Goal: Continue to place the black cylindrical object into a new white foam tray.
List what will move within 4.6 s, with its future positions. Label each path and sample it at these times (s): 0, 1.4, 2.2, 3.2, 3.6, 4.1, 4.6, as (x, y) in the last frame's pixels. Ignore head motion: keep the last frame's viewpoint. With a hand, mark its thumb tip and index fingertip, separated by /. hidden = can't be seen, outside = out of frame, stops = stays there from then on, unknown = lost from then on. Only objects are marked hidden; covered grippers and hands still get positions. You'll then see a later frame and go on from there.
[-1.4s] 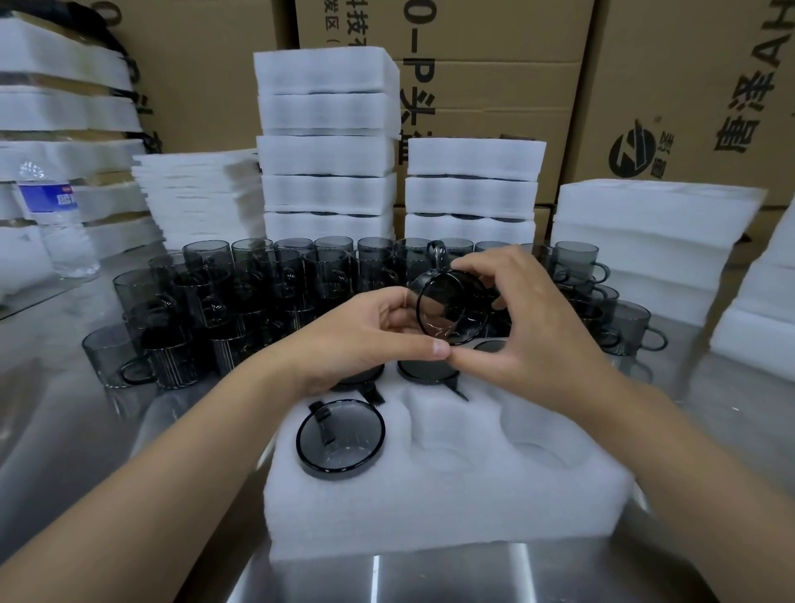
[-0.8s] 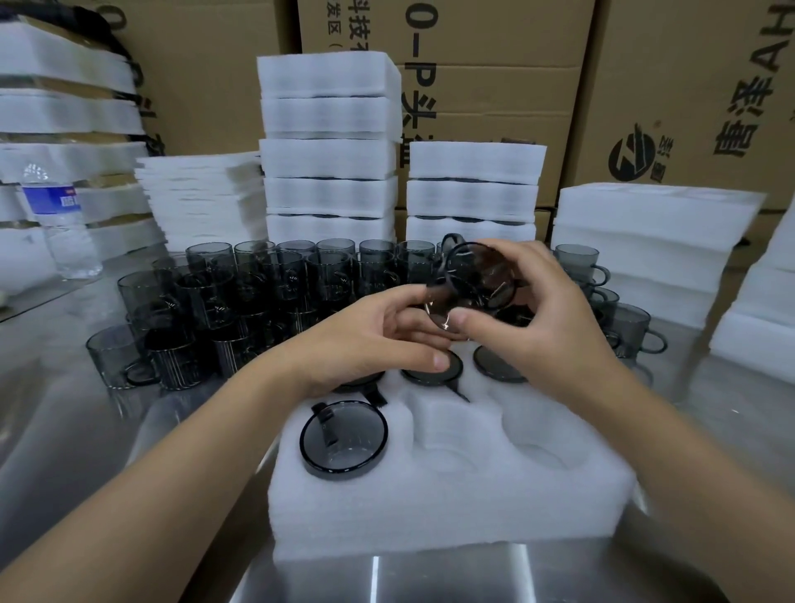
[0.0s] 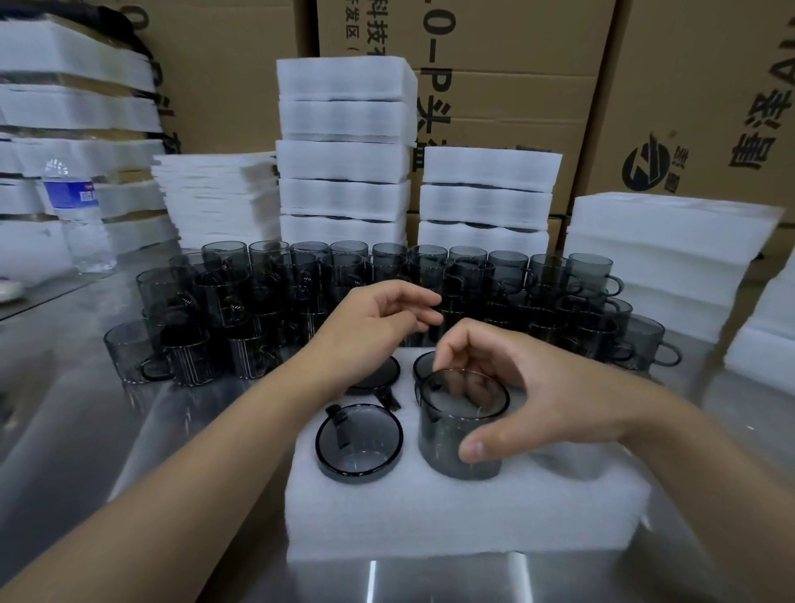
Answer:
smoky black glass mug: (462, 420) (462, 439) stops
smoky black glass mug: (226, 297) (226, 297) (226, 297) (313, 260) (348, 245) (443, 293) (450, 304)
left hand: (406, 319)/(442, 303) (444, 433)/(461, 343) (445, 435)/(460, 344) (233, 292)/(253, 266) (354, 274)/(376, 233) (419, 313)/(454, 306) (436, 336)/(442, 258)
right hand: (460, 463)/(435, 383) (456, 409)/(433, 345) (456, 423)/(432, 346) (459, 425)/(432, 365) (457, 401)/(438, 329) (484, 297)/(462, 285) (468, 307)/(464, 285)

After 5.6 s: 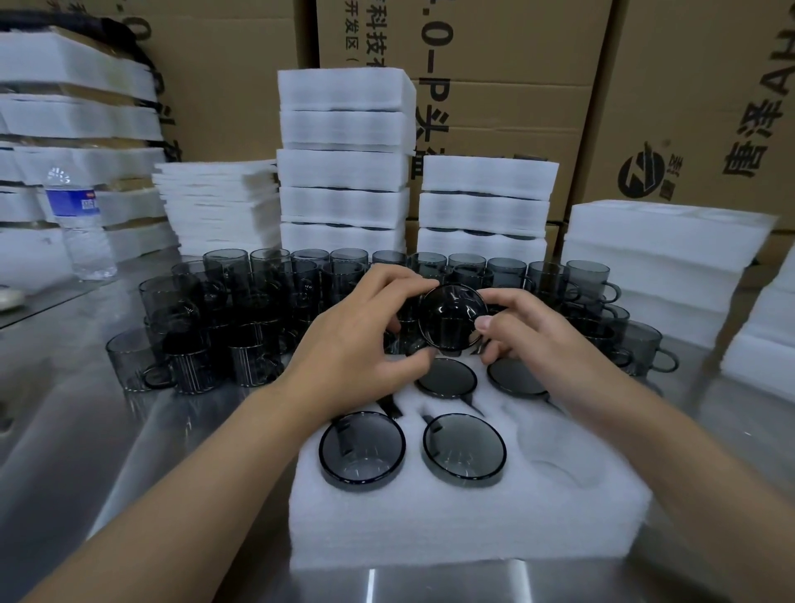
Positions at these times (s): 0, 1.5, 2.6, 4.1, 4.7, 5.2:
smoky black glass mug: (451, 318) (505, 340) (570, 430) (567, 464) stops
left hand: (432, 354)/(444, 279) (437, 321)/(452, 289) (437, 324)/(425, 353) (438, 326)/(423, 363) (438, 321)/(440, 362) (454, 369)/(450, 375)
right hand: (470, 316)/(465, 291) (508, 308)/(467, 283) (564, 370)/(519, 368) (443, 416)/(430, 379) (440, 416)/(445, 389) (445, 421)/(461, 403)

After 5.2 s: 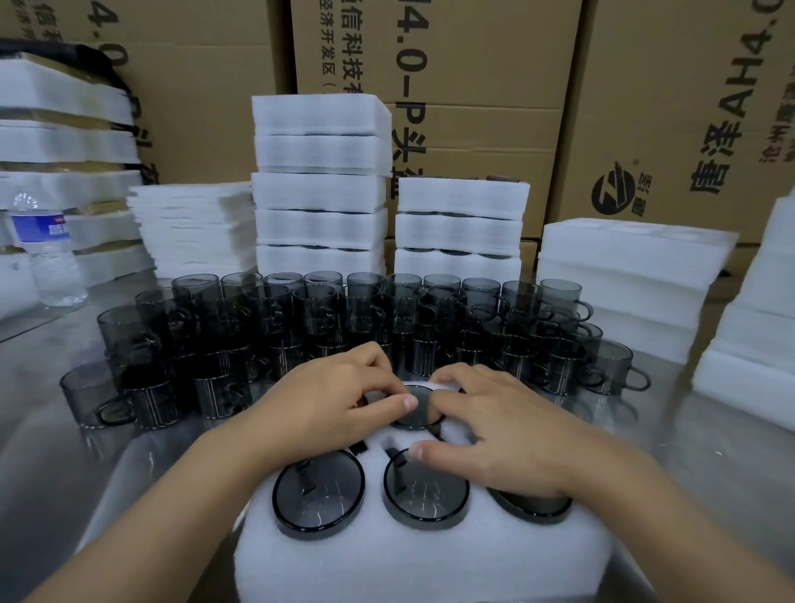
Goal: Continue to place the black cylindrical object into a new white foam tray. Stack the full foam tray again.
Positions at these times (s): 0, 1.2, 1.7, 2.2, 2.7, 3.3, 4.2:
smoky black glass mug: (426, 489) (426, 489) (426, 489) (426, 489) (473, 404) (505, 74) hidden
smoky black glass mug: (530, 501) (530, 501) (530, 501) (530, 501) (574, 384) (556, 65) hidden
white foam tray: (425, 506) (425, 506) (425, 506) (417, 512) (463, 456) (497, 91) (465, 158)
left hand: (419, 399)/(419, 402) (412, 397)/(407, 395) (411, 399)/(409, 390) outside/(365, 508) (381, 473)/(428, 407) (434, 93)/(468, 68) (404, 162)/(431, 145)
right hand: (408, 455)/(428, 433) (415, 460)/(426, 423) (413, 462)/(424, 431) outside/(438, 513) (598, 512)/(512, 414) (542, 92)/(526, 64) (595, 219)/(611, 206)

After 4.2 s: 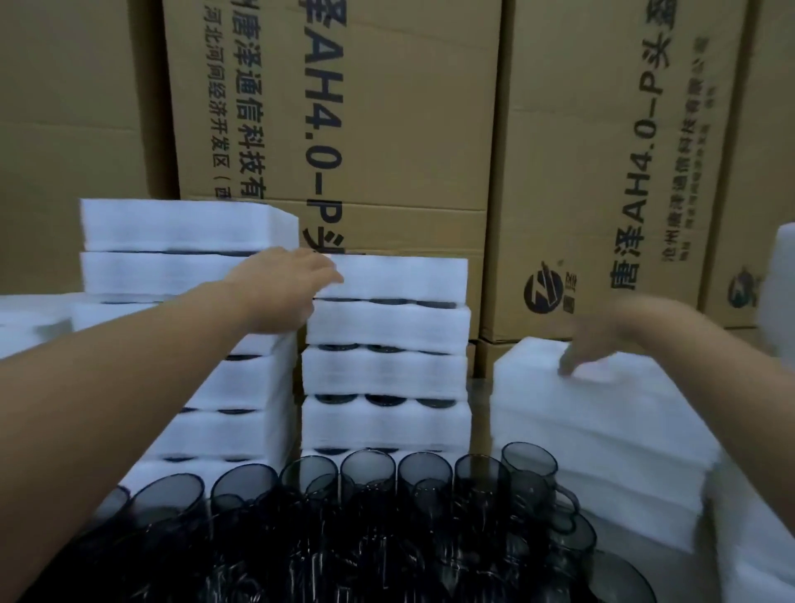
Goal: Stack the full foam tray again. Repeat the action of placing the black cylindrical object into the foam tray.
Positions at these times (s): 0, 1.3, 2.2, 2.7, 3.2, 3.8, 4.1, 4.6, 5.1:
white foam tray: (602, 392) outside outside stops
smoky black glass mug: hidden outside (414, 559) (390, 535) outside outside outside outside outside
left hand: (310, 289)/(346, 265) outside outside outside outside outside outside outside outside

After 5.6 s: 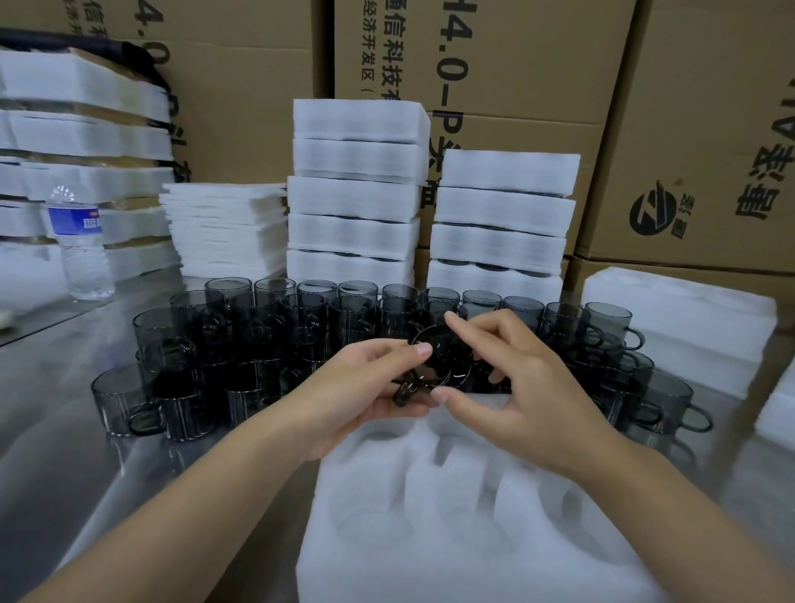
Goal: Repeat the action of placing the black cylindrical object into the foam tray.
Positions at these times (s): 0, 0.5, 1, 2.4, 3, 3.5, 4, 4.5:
smoky black glass mug: (439, 359) (427, 370) (375, 402) (405, 430) stops
smoky black glass mug: (164, 336) (164, 336) (164, 336) (164, 336) (165, 338) (273, 345) (417, 353) (441, 350)
left hand: (433, 347)/(440, 364) (433, 346)/(436, 364) (361, 363)/(360, 393) (298, 346)/(290, 317) (206, 328)/(182, 315) (209, 329)/(206, 322) (397, 367)/(411, 353) (417, 386)/(449, 369)
right hand: (437, 392)/(439, 308) (424, 410)/(429, 320) (423, 403)/(393, 347) (429, 421)/(406, 417) (431, 419)/(408, 416) (431, 419)/(406, 413) (464, 375)/(436, 344) (459, 399)/(436, 338)

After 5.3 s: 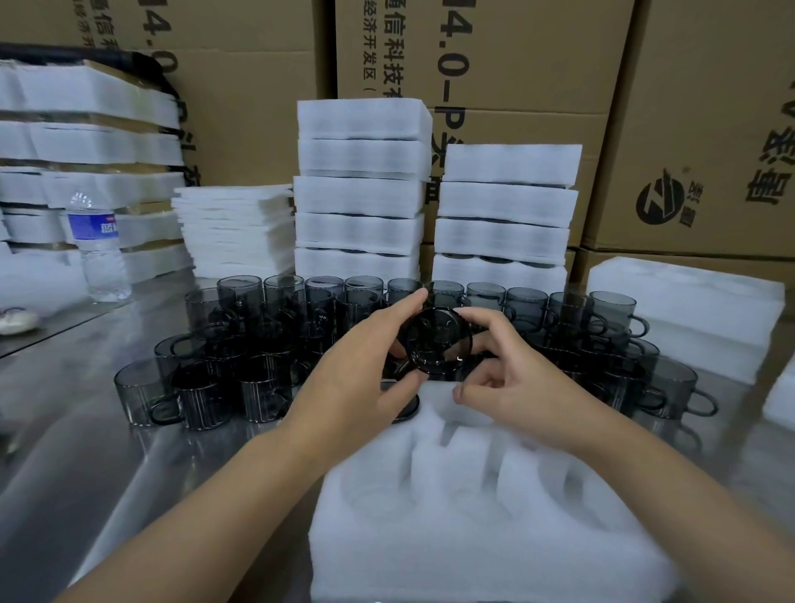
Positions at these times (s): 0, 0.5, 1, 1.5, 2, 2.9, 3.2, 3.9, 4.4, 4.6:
smoky black glass mug: (436, 342) (438, 345) (454, 357) (464, 380) (460, 387) (465, 389) (470, 390) (468, 399) (466, 403) (465, 406)
left hand: (420, 375)/(431, 288) (432, 389)/(433, 299) (450, 405)/(450, 311) (425, 360)/(441, 361) (440, 365)/(442, 370) (433, 365)/(443, 377) (435, 367)/(447, 374) (441, 370)/(449, 380) (449, 401)/(443, 378) (450, 410)/(445, 381)
right hand: (450, 385)/(446, 308) (436, 384)/(437, 313) (442, 395)/(441, 330) (463, 413)/(439, 369) (459, 417)/(453, 379) (472, 363)/(449, 345) (471, 361)/(450, 357) (444, 398)/(429, 374) (452, 379)/(448, 373) (445, 394)/(445, 381)

